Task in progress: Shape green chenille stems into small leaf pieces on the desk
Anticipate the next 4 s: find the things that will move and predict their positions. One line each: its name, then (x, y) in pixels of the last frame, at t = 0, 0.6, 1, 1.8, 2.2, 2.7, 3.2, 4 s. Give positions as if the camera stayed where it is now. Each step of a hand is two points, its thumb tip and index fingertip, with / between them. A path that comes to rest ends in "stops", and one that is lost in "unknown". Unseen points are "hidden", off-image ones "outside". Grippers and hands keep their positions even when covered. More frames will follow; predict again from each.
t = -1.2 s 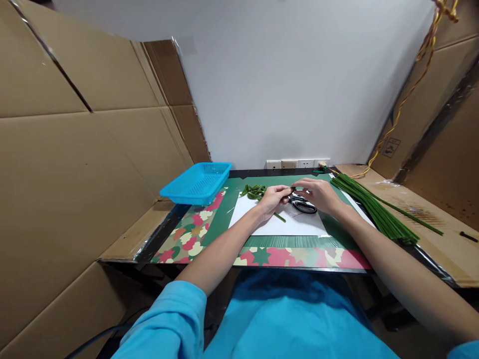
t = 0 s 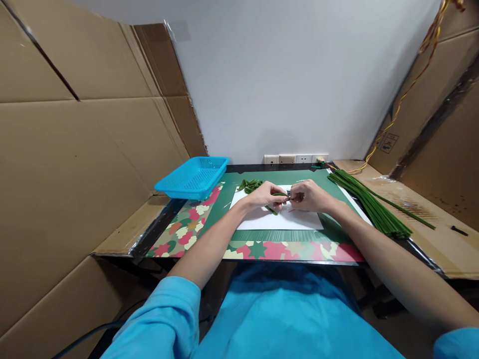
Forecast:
green chenille stem leaf: (281, 194) (276, 185) (276, 183) (280, 177) (288, 198) (297, 212) (297, 214) (296, 216)
left hand: (292, 200)/(289, 202) (290, 189)/(287, 192) (289, 187)/(286, 188) (294, 181)/(290, 185) (305, 202)/(300, 210) (318, 222)/(310, 223) (312, 222)/(306, 229) (318, 227)/(311, 228)
right hand: (294, 201)/(297, 205) (291, 190)/(291, 197) (291, 189)/(290, 195) (290, 181)/(292, 189) (307, 205)/(301, 203) (318, 219)/(317, 229) (315, 212)/(326, 232) (319, 229)/(314, 234)

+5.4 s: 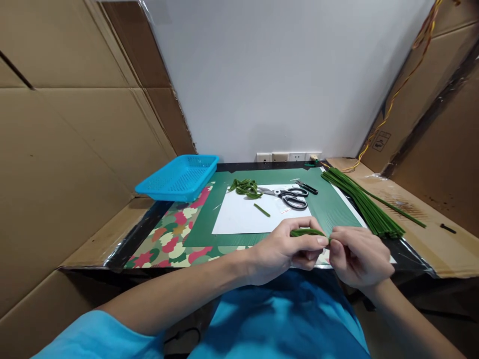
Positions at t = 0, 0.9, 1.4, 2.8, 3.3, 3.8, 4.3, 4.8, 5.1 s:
green chenille stem leaf: (308, 233) (306, 200) (285, 183) (289, 184) stops
left hand: (338, 241)/(318, 246) (304, 199)/(297, 213) (289, 186)/(280, 195) (289, 191)/(285, 195) (288, 189)/(289, 194) (283, 181)/(285, 189) (291, 192)/(283, 196) (293, 197)/(281, 197) (294, 197)/(282, 195)
right hand: (330, 241)/(332, 256) (317, 198)/(333, 214) (284, 174)/(300, 188) (293, 173)/(299, 184) (293, 174)/(299, 184) (295, 173)/(302, 185) (294, 177)/(290, 170) (295, 180)/(289, 181) (296, 178)/(290, 180)

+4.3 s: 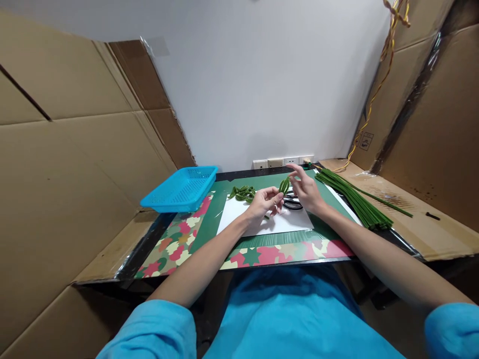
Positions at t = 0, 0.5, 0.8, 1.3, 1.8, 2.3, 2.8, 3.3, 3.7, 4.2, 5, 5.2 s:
green chenille stem leaf: (284, 185) (284, 190) (284, 188) (285, 191) (285, 190) (285, 192) (286, 192) (282, 196) (284, 191) (279, 196) (278, 192) (273, 190)
left hand: (285, 195)/(279, 200) (288, 199)/(278, 201) (289, 199)/(279, 199) (289, 201)/(279, 203) (285, 196)/(280, 199) (292, 204)/(285, 213) (290, 198)/(284, 210) (288, 200)/(281, 211) (288, 197)/(286, 204) (288, 199)/(282, 205) (280, 194)/(278, 195) (278, 193)/(273, 194)
right hand: (287, 181)/(284, 176) (289, 184)/(284, 186) (290, 183)/(285, 185) (289, 184)/(290, 193) (291, 185)/(288, 188) (289, 184)/(288, 190) (290, 185)/(289, 192) (288, 190)/(285, 195) (291, 185)/(286, 187) (285, 191)/(282, 195) (285, 190)/(279, 195) (278, 191)/(275, 193)

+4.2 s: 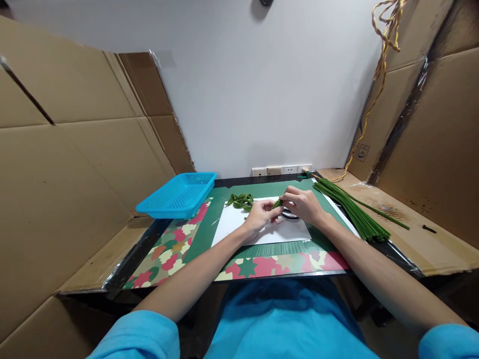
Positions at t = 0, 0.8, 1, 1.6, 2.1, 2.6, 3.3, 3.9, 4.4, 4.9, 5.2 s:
green chenille stem leaf: (278, 203) (277, 199) (272, 197) (277, 202) (274, 200) (279, 202) (271, 195) (276, 196) (274, 198) (276, 201) (276, 203)
left hand: (287, 206)/(281, 212) (279, 201)/(277, 202) (277, 200)/(272, 200) (285, 207)/(282, 206) (282, 203)/(277, 203) (286, 206)/(281, 205) (278, 197)/(271, 197) (282, 201)/(281, 201) (282, 202)/(280, 204) (278, 195)/(276, 206) (279, 198)/(276, 205)

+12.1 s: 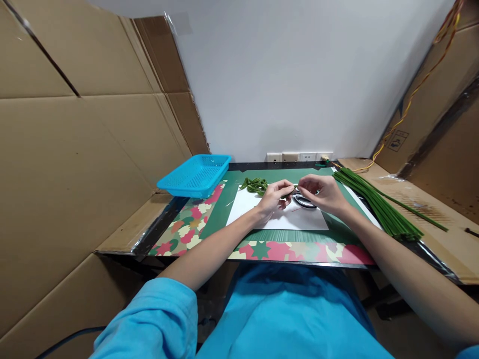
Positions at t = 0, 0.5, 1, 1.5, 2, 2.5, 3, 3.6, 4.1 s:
left hand: (298, 186)/(294, 191) (299, 188)/(293, 193) (299, 188)/(295, 194) (299, 187)/(295, 192) (299, 188)/(294, 193) (298, 189)/(294, 195) (294, 192)/(285, 199) (296, 190)/(290, 199) (299, 184)/(293, 194)
right hand: (298, 188)/(300, 190) (299, 189)/(300, 192) (299, 189)/(301, 192) (297, 189)/(299, 190) (298, 190)/(299, 192) (297, 188)/(297, 192) (294, 196)/(294, 199) stops

